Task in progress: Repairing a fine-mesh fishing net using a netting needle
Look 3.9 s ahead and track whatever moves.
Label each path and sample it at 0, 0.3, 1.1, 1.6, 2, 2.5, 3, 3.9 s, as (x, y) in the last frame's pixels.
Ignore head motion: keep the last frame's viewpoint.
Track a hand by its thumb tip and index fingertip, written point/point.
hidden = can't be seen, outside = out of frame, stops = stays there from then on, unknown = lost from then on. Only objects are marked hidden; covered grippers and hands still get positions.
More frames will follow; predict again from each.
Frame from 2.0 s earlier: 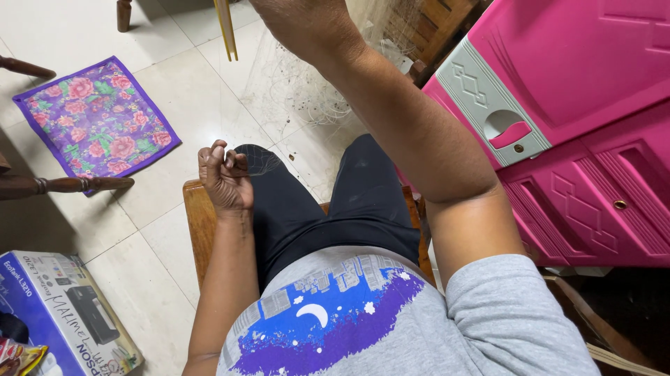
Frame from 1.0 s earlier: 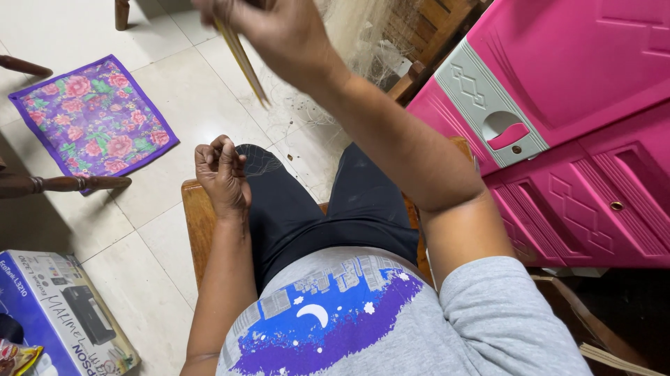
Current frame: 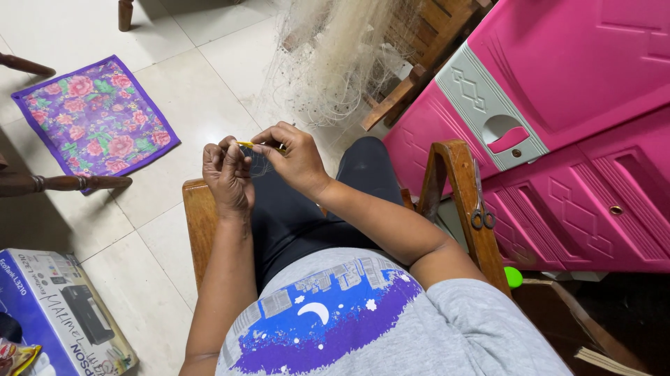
yellow netting needle: (262, 146) (262, 147) (267, 151) (244, 176) (310, 174) (304, 220) (337, 185) (299, 236)
translucent fine-mesh fishing net: (256, 163) (258, 163) (258, 168) (261, 146) (268, 161) (269, 162) (273, 172) (269, 177)
left hand: (233, 143)/(219, 159) (234, 145)/(220, 159) (240, 150)/(229, 160) (251, 151)/(231, 161) (247, 148)/(228, 160) (255, 158)/(231, 169) (266, 180)/(234, 185) (260, 185)/(233, 183)
right hand: (254, 145)/(253, 139) (252, 146)/(251, 140) (249, 148)/(248, 146) (242, 195)/(236, 187) (295, 173)/(298, 156) (278, 217)/(266, 213) (308, 181)/(298, 179) (277, 254)/(272, 253)

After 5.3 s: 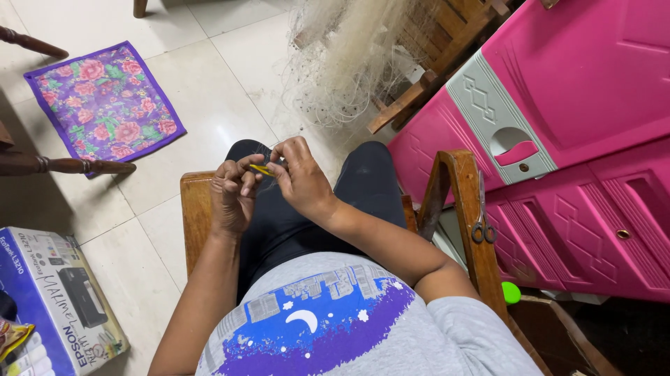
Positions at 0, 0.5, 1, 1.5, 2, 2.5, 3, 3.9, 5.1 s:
yellow netting needle: (266, 170) (266, 172) (258, 171) (265, 163) (263, 178) (287, 151) (303, 165) (288, 171) (261, 177)
left hand: (234, 180)/(229, 183) (207, 163)/(231, 183) (206, 162)/(236, 180) (227, 170)/(244, 179) (241, 177)/(241, 177) (244, 168)/(230, 178) (247, 172)/(228, 181) (247, 163)/(239, 195) (264, 169)/(255, 197)
right hand: (269, 162)/(273, 159) (263, 166)/(270, 165) (252, 173)/(249, 163) (256, 169)/(253, 165) (264, 179)/(263, 175) (278, 155)/(275, 146) (287, 178)/(282, 181) (292, 166)/(267, 142) (262, 176)/(259, 169)

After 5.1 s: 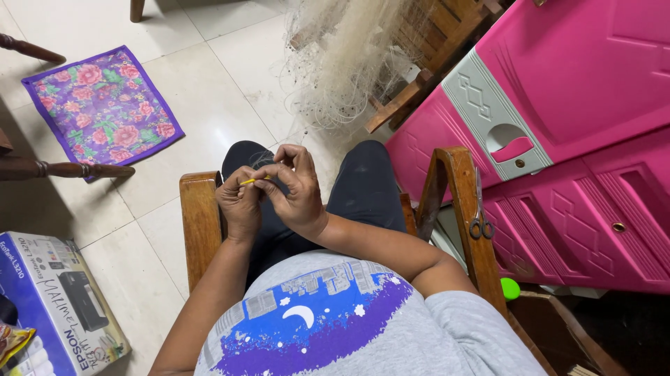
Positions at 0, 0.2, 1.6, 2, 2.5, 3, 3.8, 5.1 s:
yellow netting needle: (258, 180) (271, 192) (291, 215) (320, 103) (180, 10) (189, 39) (216, 52) (231, 64)
translucent fine-mesh fishing net: (259, 161) (260, 161) (257, 159) (265, 187) (267, 173) (266, 181) (276, 175) (279, 170)
left hand: (261, 172)/(253, 200) (262, 170)/(250, 200) (245, 165)/(229, 186) (223, 168)/(229, 173) (214, 167)/(227, 162) (211, 169)/(223, 168) (219, 171)/(232, 167) (224, 178)/(232, 174)
right hand: (259, 179)/(256, 171) (269, 204)/(268, 199) (260, 230)/(250, 225) (245, 129)/(216, 114) (190, 112)/(182, 92) (217, 139)/(204, 116) (216, 106)/(213, 108) (199, 102)/(195, 109)

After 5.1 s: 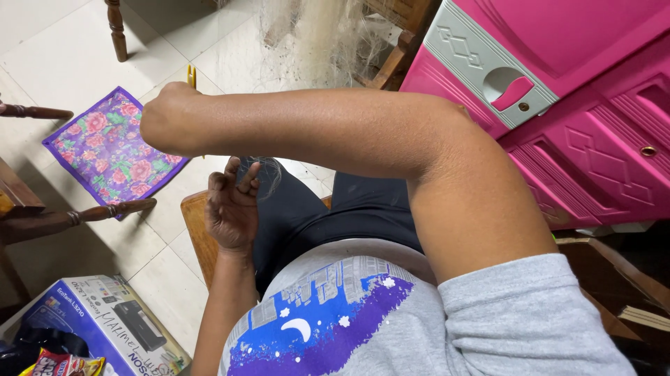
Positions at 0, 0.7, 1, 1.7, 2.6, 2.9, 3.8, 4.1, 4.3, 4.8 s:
yellow netting needle: (193, 84) (184, 106) (237, 158) (298, 172) (302, 177) (301, 176) (164, 268) (115, 263) (101, 293) (177, 290)
translucent fine-mesh fishing net: (264, 175) (261, 188) (254, 197) (246, 180) (237, 171) (236, 172) (254, 182) (260, 180) stops
left hand: (212, 195)/(220, 189) (202, 190)/(211, 186) (213, 189)/(211, 180) (254, 205)/(254, 221) (259, 215)/(252, 223) (261, 210)/(255, 227) (233, 201)/(233, 210) (229, 202)/(231, 211) (229, 201)/(232, 210) (219, 194)/(227, 205)
right hand: (173, 128)/(172, 135) (189, 177)/(172, 171) (227, 179)/(232, 178) (283, 193)/(282, 189) (292, 191)/(285, 191) (290, 190)/(285, 190) (149, 286)/(147, 287) (101, 282)/(91, 300) (95, 302)/(82, 326) (158, 369)/(150, 368)

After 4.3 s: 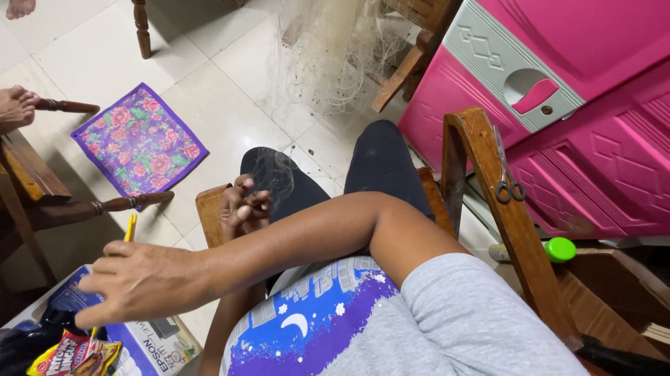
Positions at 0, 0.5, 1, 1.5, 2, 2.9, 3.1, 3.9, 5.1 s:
yellow netting needle: (112, 280) (182, 281) (262, 187) (269, 190) (261, 202) (294, 203) (275, 217) (257, 228) (262, 164)
translucent fine-mesh fishing net: (272, 175) (274, 175) (263, 165) (263, 167) (269, 167) (271, 167) (275, 168) (280, 170) (272, 198)
left hand: (238, 195)/(241, 204) (228, 188)/(236, 199) (219, 187)/(238, 195) (227, 192)/(244, 199) (226, 190)/(250, 198) (245, 186)/(260, 196) (250, 190)/(254, 205) (256, 199)/(247, 208) (267, 193)/(259, 191)
right hand: (106, 288)/(93, 311) (160, 358)/(153, 357) (271, 193)/(258, 182) (278, 195)/(267, 185) (268, 202)/(257, 196) (271, 207)/(259, 192) (267, 224)/(254, 207) (233, 256)/(213, 210) (244, 181)/(219, 172)

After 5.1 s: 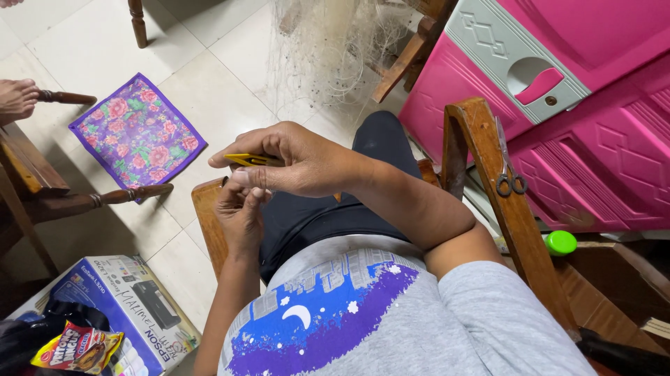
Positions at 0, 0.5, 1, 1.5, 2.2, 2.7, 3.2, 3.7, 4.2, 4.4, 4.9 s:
yellow netting needle: (254, 160) (256, 149) (258, 166) (269, 154) (285, 147) (290, 152) (275, 146) (315, 155) (323, 170) (324, 171) (268, 181)
translucent fine-mesh fishing net: (269, 192) (280, 185) (264, 200) (266, 187) (268, 175) (278, 185) (282, 187) (269, 176) (277, 174) (276, 174) (271, 174)
left hand: (264, 187)/(256, 185) (270, 193)/(265, 189) (269, 192)/(260, 188) (247, 192)/(249, 194) (273, 211)/(252, 240) (271, 220)/(249, 248) (285, 194)/(252, 218) (249, 175)/(243, 211) (259, 177)/(251, 216) (260, 177)/(253, 217) (260, 182)/(253, 216)
right hand: (237, 177)/(211, 168) (239, 166)/(215, 157) (237, 186)/(211, 177) (248, 170)/(222, 160) (258, 149)/(231, 133) (262, 149)/(234, 132) (253, 165)/(228, 158) (279, 166)/(264, 156) (286, 172)/(286, 171) (286, 173)/(287, 169) (270, 183)/(262, 174)

